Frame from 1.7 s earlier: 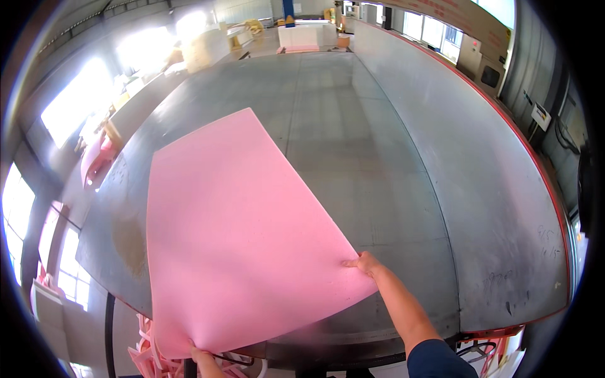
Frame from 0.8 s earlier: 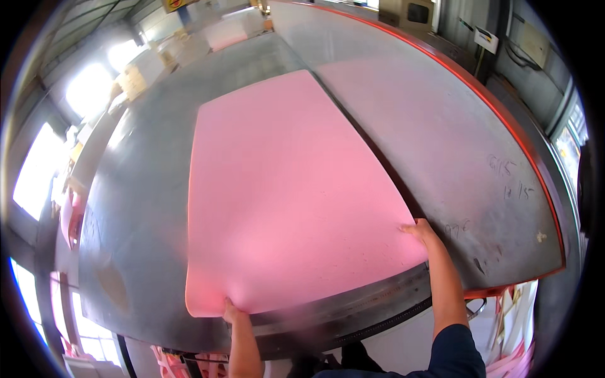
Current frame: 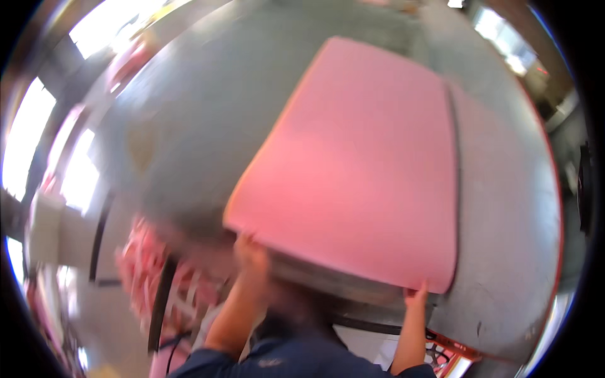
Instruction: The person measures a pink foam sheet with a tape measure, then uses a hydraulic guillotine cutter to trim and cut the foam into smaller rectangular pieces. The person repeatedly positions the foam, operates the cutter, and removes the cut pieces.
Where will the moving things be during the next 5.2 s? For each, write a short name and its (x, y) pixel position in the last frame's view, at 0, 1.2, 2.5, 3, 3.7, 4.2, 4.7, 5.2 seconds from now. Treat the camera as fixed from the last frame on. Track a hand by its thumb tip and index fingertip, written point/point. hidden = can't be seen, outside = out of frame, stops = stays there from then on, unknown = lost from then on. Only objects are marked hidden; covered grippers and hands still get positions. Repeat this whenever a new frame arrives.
large pink foam sheet: (359, 161) (432, 190) (477, 205) stops
metal guide fence with orange rim: (506, 180) (506, 180) (506, 180) (506, 180) (449, 292) (447, 311) (505, 198) (505, 198)
metal handwheel: (435, 355) (435, 355) (435, 355) (417, 352) stops
left hand: (248, 226)/(250, 226) (247, 230)/(258, 224) (270, 255)/(272, 263) (538, 306)/(549, 300) (531, 331)/(536, 326) (530, 336)/(533, 329) (530, 340)/(530, 332) (532, 345)/(532, 336)
right hand: (427, 276)/(419, 276) (429, 292)/(426, 291) (434, 344)/(437, 346) (440, 354)/(434, 354) (441, 352)/(435, 354) (440, 353)/(434, 355) (444, 354)/(438, 356) (462, 337)/(455, 339)

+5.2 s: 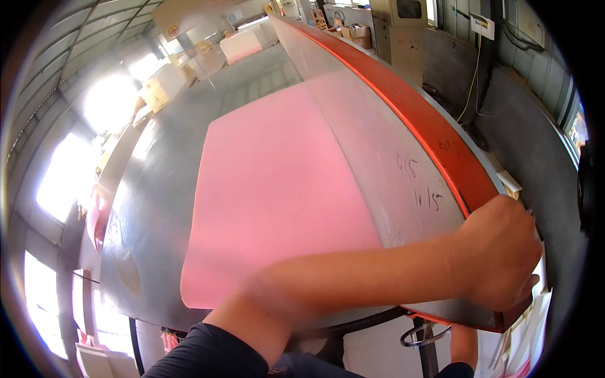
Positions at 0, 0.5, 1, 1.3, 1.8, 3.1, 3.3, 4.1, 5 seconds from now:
large pink foam sheet: (279, 189) (279, 189) (235, 213) (218, 220) (232, 219) (251, 214) (254, 218) (217, 223) (209, 173)
metal guide fence with orange rim: (378, 132) (377, 119) (413, 66) stops
metal handwheel: (425, 334) (432, 327) (401, 335) stops
gray metal sliding cutting table: (165, 189) (165, 189) (165, 189) (165, 189) (165, 189) (165, 189) (165, 189) (162, 229) (163, 194)
left hand: (516, 277)/(500, 263) (521, 287)/(526, 254) (205, 284)/(202, 275) (197, 296)/(193, 286) (214, 312)/(211, 297) (210, 308)/(205, 296) (205, 309)/(201, 296) (209, 313)/(202, 300) (195, 261)/(191, 248)
right hand: (475, 284)/(472, 290) (488, 283)/(484, 287) (269, 317)/(272, 310) (215, 299)/(216, 284) (227, 307)/(231, 294) (221, 305)/(221, 291) (218, 305)/(218, 291) (220, 308)/(220, 295) (207, 253)/(208, 239)

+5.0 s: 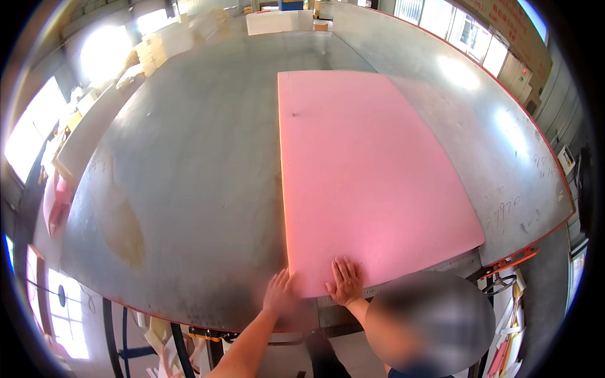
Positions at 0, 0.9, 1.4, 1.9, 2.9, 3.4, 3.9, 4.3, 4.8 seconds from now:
large pink foam sheet: (369, 170) (361, 121) (352, 104) (348, 102) (356, 106) (355, 98) (353, 92) (347, 94) (343, 94)
narrow pink foam strip: hidden hidden hidden (296, 103) (306, 107) (306, 100) (304, 95) (284, 106) (283, 109)
gray metal sliding cutting table: (227, 161) (251, 109) (253, 96) (256, 97) (267, 100) (267, 94) (267, 88) (236, 99) (230, 97)
left hand: (300, 292)/(295, 272) (286, 212)/(285, 195) (284, 169)/(284, 156) (288, 148)/(285, 136) (296, 140)/(292, 130) (298, 138)/(294, 124) (299, 135)/(293, 119) (282, 169)/(273, 147) (283, 178)/(272, 157)
right hand: (329, 283)/(335, 263) (314, 204)/(320, 188) (311, 163)/(317, 151) (311, 142)/(316, 132) (317, 135)/(323, 127) (318, 132)/(325, 124) (318, 129)/(325, 120) (308, 161)/(315, 146) (308, 171)/(315, 154)

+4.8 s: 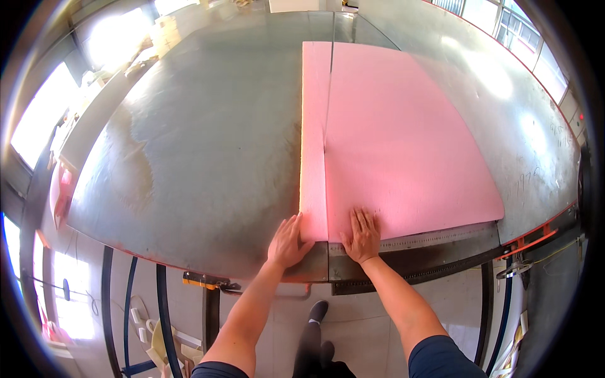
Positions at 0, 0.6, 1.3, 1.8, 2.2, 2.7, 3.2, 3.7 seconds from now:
large pink foam sheet: (402, 132) (401, 138) (396, 132) (396, 126) (400, 124) (411, 132) (429, 138) (459, 195)
narrow pink foam strip: (314, 142) (310, 149) (310, 141) (311, 140) (316, 135) (321, 149) (321, 236) hidden
gray metal sliding cutting table: (236, 137) (231, 143) (233, 131) (233, 131) (237, 119) (235, 131) (185, 138) (185, 138)
left hand: (312, 241)/(299, 213) (311, 260)/(297, 231) (317, 264)/(302, 235) (317, 261)/(311, 240) (321, 259)/(316, 240) (332, 275)/(328, 258) (289, 360)/(290, 347) unknown
right hand: (344, 233)/(355, 211) (343, 252)/(354, 230) (349, 254)/(359, 231) (350, 254)/(359, 231) (353, 252)/(362, 230) (365, 266)/(373, 243) (369, 252)/(368, 240) unknown

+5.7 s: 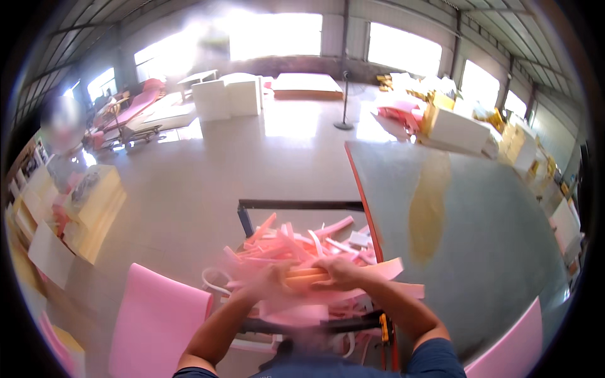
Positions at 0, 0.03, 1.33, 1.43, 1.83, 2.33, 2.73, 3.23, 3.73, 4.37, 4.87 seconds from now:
large pink foam sheet: (515, 350) (515, 350) (515, 350) (515, 350) (515, 350) (515, 350) (515, 350) (515, 350) outside (469, 364) (482, 311)
right hand: (313, 285)/(312, 272) (308, 279)/(308, 267) outside outside outside outside outside unknown

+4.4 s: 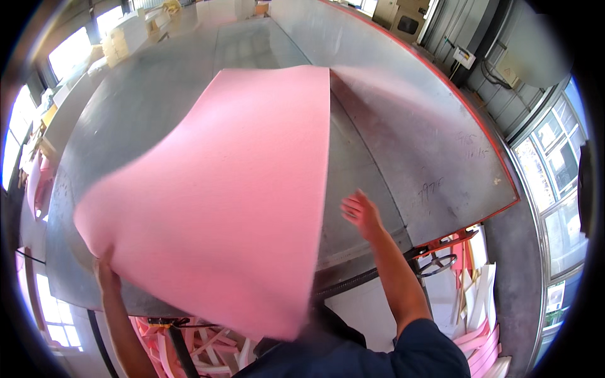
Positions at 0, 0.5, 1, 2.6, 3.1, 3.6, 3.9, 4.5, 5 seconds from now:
large pink foam sheet: (232, 194) (173, 175) (179, 179) (268, 210) (262, 215) (257, 212) (258, 209) (256, 212) (255, 216)
left hand: (109, 246)/(108, 238) (122, 298)/(117, 296) (175, 289)/(184, 285) unknown
right hand: (356, 194)/(351, 196) (287, 216)/(287, 220) (239, 184)/(246, 191) (318, 245)/(317, 255) (313, 252)/(313, 259) (314, 249)/(318, 260) (315, 248)/(317, 260) (316, 249)/(317, 261) (321, 251)/(318, 264)

